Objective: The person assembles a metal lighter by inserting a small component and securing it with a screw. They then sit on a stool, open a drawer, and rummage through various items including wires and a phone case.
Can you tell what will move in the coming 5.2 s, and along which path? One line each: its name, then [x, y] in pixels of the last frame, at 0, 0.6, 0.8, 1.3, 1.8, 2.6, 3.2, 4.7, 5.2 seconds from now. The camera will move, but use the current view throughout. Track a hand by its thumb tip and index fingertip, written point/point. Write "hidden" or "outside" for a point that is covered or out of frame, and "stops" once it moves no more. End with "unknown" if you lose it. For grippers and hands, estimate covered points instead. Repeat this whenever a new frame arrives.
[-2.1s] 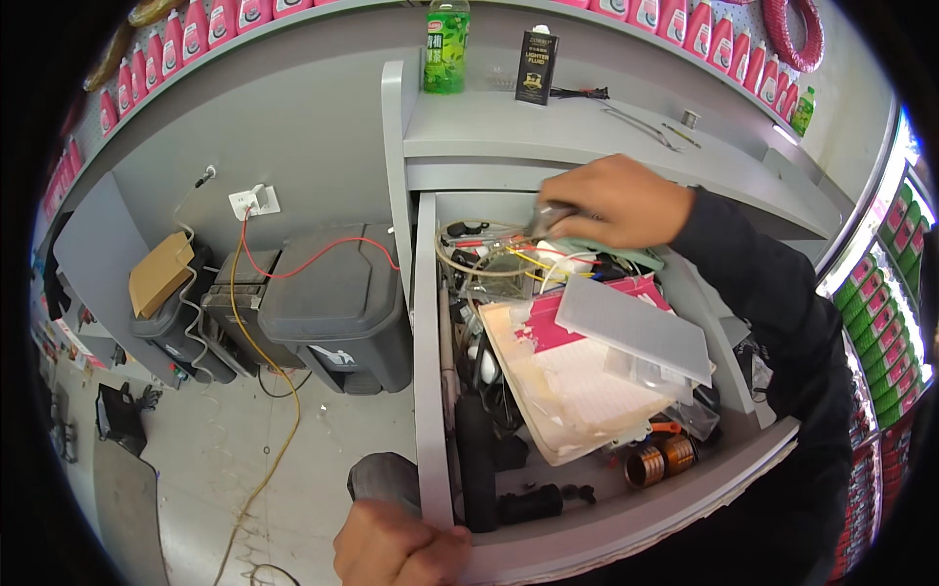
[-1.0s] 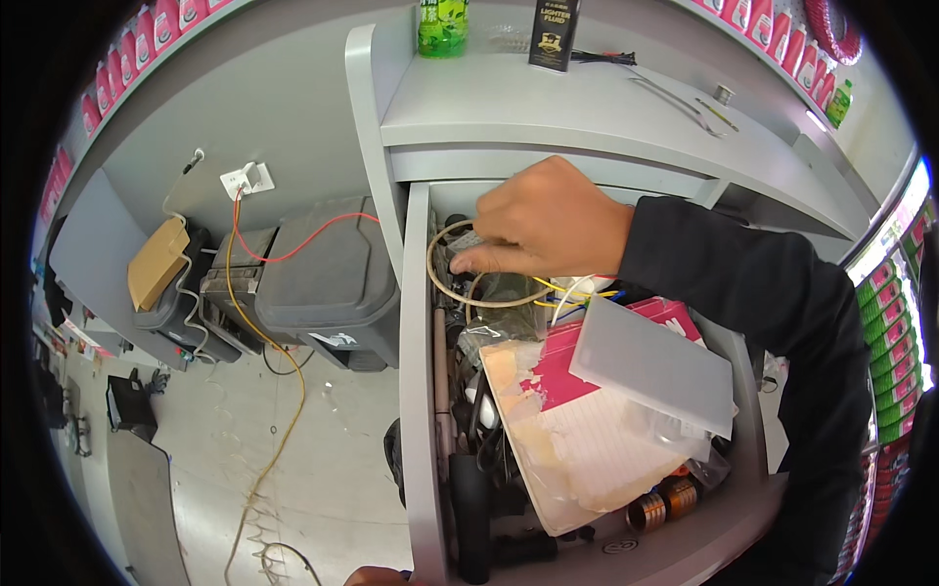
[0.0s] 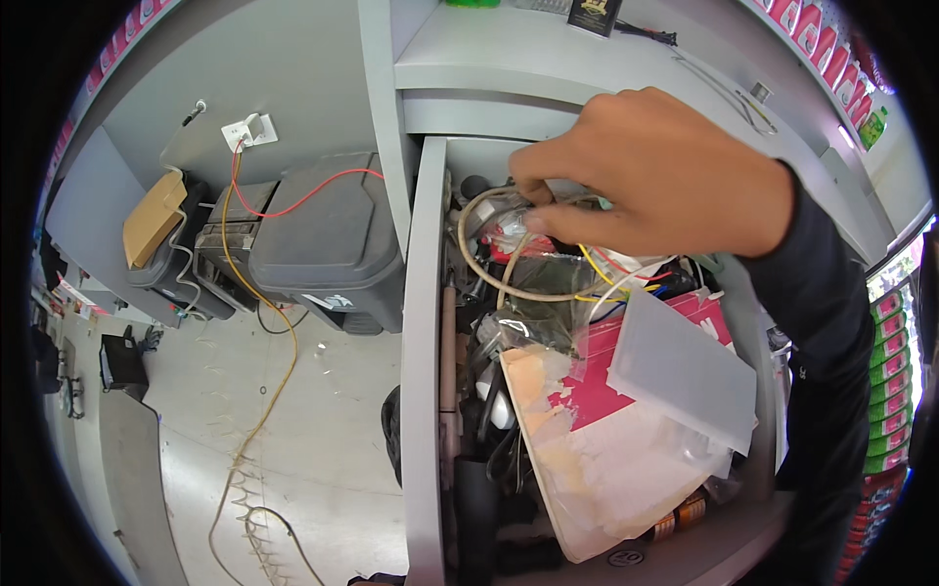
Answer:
red screwdriver bit: hidden [489, 207] [486, 202] [484, 194] [411, 356] [415, 336] [427, 373] hidden hidden
silver tube with clear cap: hidden [483, 225] [483, 225] [483, 225] [483, 225] [483, 225] [483, 225] [494, 225] [512, 215]
right hand: [558, 219]/[558, 191] [514, 201]/[511, 201] [512, 190]/[513, 185] [531, 195]/[532, 188] [438, 375]/[405, 391] [426, 367]/[413, 363] [445, 402]/[408, 383] [492, 235]/[478, 210] [508, 240]/[489, 215]

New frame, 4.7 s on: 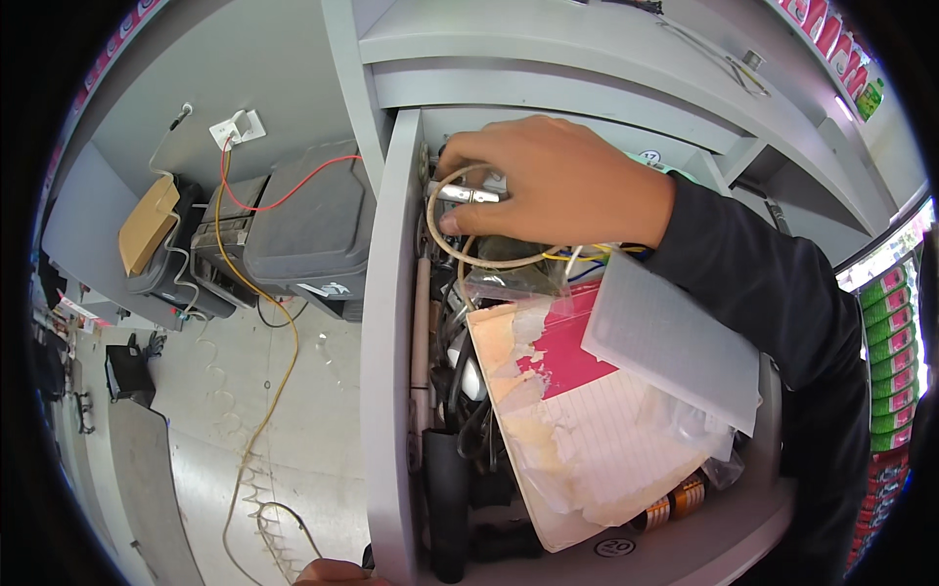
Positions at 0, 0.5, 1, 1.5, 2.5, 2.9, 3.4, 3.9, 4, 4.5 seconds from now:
beige looped cable: [469, 258] [471, 258] [463, 288] [492, 288] [527, 275] [529, 277] [514, 285] [561, 338] [573, 348] [592, 329]
worn pink notebook: [580, 418] [580, 418] [580, 418] [580, 418] [580, 418] [580, 418] [580, 418] [595, 461] [593, 464] [582, 454]
translucent flat plastic case: [672, 341] [672, 341] [672, 341] [672, 341] [672, 341] [672, 341] [672, 341] [700, 404] [695, 421] [691, 420]
clear bag of dark screws: [514, 271] [514, 271] [516, 281] [517, 290] [540, 286] [541, 288] [531, 293] [617, 387] [625, 400] [628, 395]
silver tube with clear cap: [469, 193] [485, 180] hidden hidden [422, 220] [442, 232] [471, 252] [509, 277] [534, 289] [543, 250]
right hand: [470, 205]/[456, 182] [485, 208]/[466, 185] [471, 268]/[442, 233] [448, 240]/[480, 228] [486, 223]/[468, 236] [483, 218]/[466, 218] [486, 235]/[494, 234] [577, 346]/[568, 302] [596, 359]/[579, 314] [625, 304]/[597, 295]

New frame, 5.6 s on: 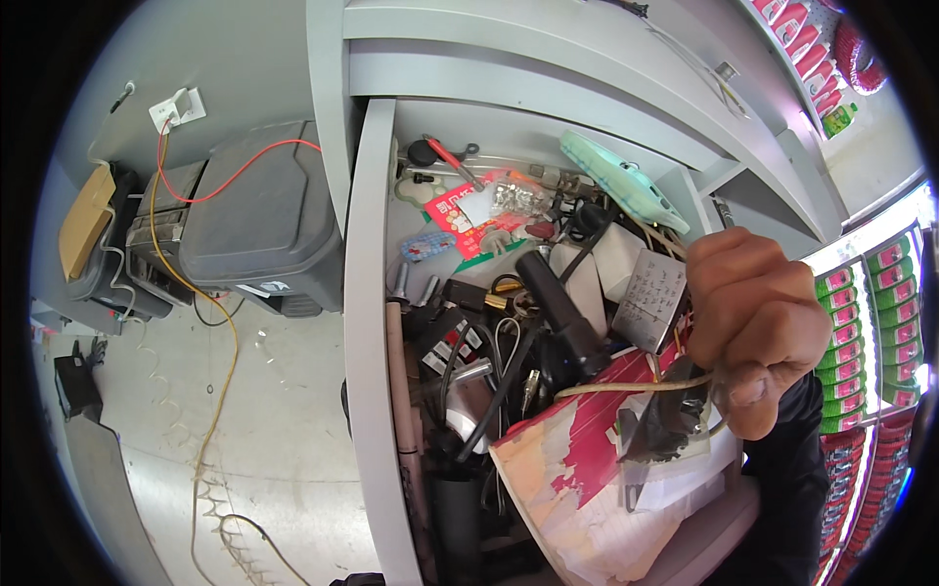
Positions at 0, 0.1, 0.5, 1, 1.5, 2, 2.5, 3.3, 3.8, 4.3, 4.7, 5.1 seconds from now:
silver bolt: hidden hidden hidden hidden hidden hidden hidden hidden [462, 364] [466, 365] [459, 365] [456, 182]
black flashlight: [560, 311] [560, 311] [560, 311] [560, 311] [546, 306] [556, 315] [611, 305] [652, 343] stops
beige looped cable: [646, 387] [646, 388] [641, 399] [617, 417] [585, 439] [647, 388] stops
translucent flat plastic case: [682, 466] [682, 466] [672, 470] [679, 462] [685, 454] [690, 447] stops
clear bag of dark screws: [660, 432] [659, 432] [658, 437] [639, 451] [634, 442] stops
black device with thick cord: [516, 366] [516, 366] [516, 366] [516, 366] [516, 366] [516, 366] [516, 366] [545, 371] [561, 374] [534, 352] stops
right hand: [721, 408]/[736, 363] [724, 416]/[739, 367] [711, 435]/[728, 385] [670, 435]/[694, 416] [652, 426]/[589, 374] [636, 281]/[619, 272] [645, 293]/[644, 257] [478, 370]/[446, 313] [591, 382]/[569, 357] [491, 336]/[462, 340] [487, 319]/[453, 324] [468, 193]/[458, 200]

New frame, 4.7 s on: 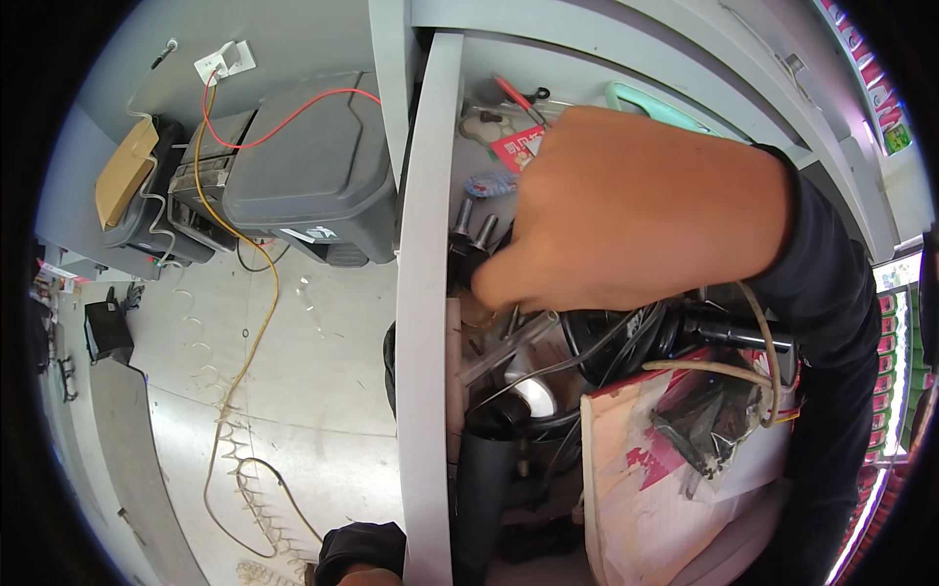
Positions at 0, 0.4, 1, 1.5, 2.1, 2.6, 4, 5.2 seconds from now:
silver bolt: [511, 321] [529, 112] [505, 127] [499, 143] [511, 96] hidden hidden hidden
mint green phone case: [653, 108] hidden hidden hidden hidden [672, 128] [611, 208] [611, 208]
white charger block: [715, 233] [715, 233] [715, 233] [715, 233] [715, 233] [715, 233] [685, 210] [757, 374]
left hand: outside [318, 540]/[308, 539] [484, 155]/[490, 111] [504, 178]/[498, 120] [410, 280]/[425, 242] [358, 278]/[418, 255] [381, 297]/[410, 259] [373, 272]/[398, 257]
right hand: [547, 273]/[509, 275] [542, 124]/[528, 135] [533, 116]/[539, 153] [516, 120]/[513, 149] [540, 106]/[543, 104] [652, 147]/[652, 99] [681, 196]/[699, 177] [788, 402]/[794, 344]

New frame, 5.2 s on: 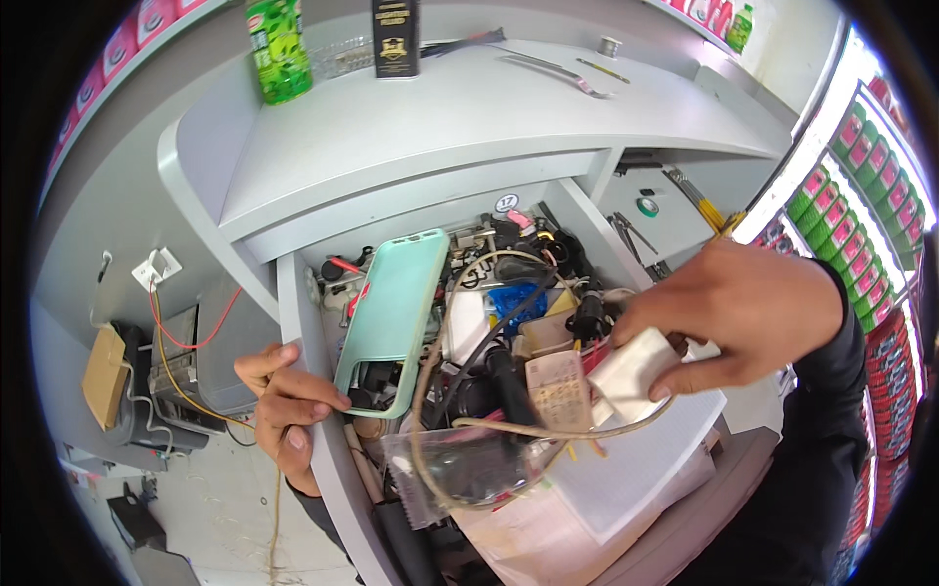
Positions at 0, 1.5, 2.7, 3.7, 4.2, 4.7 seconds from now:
white charger block: [635, 375] [652, 457] [527, 475] [528, 424] [531, 441] [531, 441]
beige looped cable: [543, 431] [543, 431] [609, 515] [574, 510] [516, 272] [516, 272]
worn pink notebook: [555, 520] [555, 520] [546, 442] [553, 451] [544, 435] [544, 435]
translucent flat plastic case: [638, 461] [638, 461] [588, 470] [599, 450] [602, 457] [602, 457]
clear bag of dark screws: [462, 469] [462, 469] hidden [409, 506] [403, 492] [403, 492]
left hand: [299, 430]/[317, 415] [593, 299]/[581, 248] [530, 509]/[595, 438] [539, 489]/[582, 378] [571, 397]/[580, 309] [500, 258]/[514, 257]
right hand: [655, 392]/[635, 342] [744, 495]/[741, 452] [765, 512]/[765, 513] [793, 504]/[775, 502] stops

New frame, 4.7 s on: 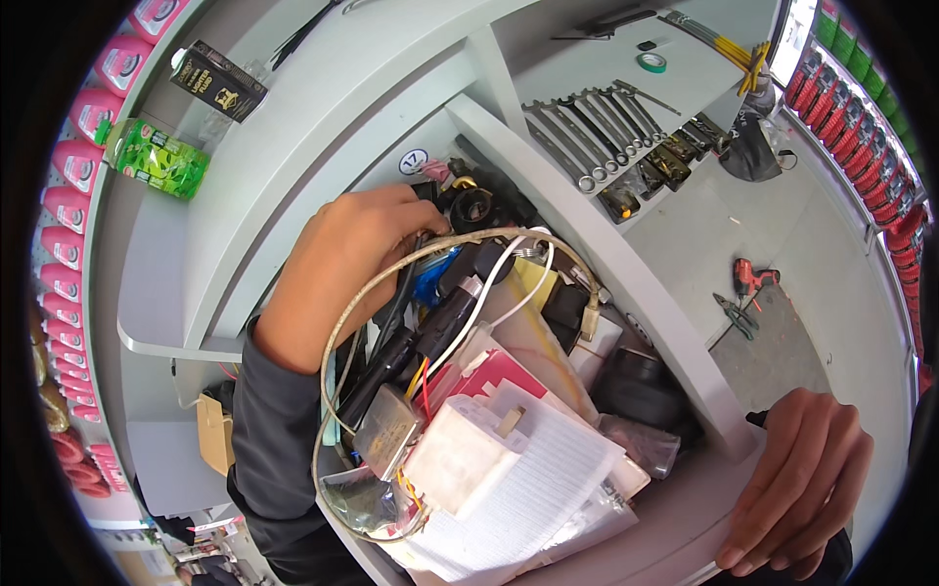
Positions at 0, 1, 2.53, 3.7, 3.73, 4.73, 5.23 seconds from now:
left hand: [408, 240]/[427, 228] [431, 241]/[429, 219] [376, 242]/[397, 226] [434, 204]/[439, 187] [431, 207]/[435, 191] [422, 203]/[455, 172] [453, 179]/[452, 169]
right hand: [794, 584]/[782, 555] [801, 558]/[783, 544] [814, 568]/[796, 544] [821, 535]/[789, 549] [814, 542]/[785, 543] [805, 572]/[790, 547] [801, 573]/[788, 548]

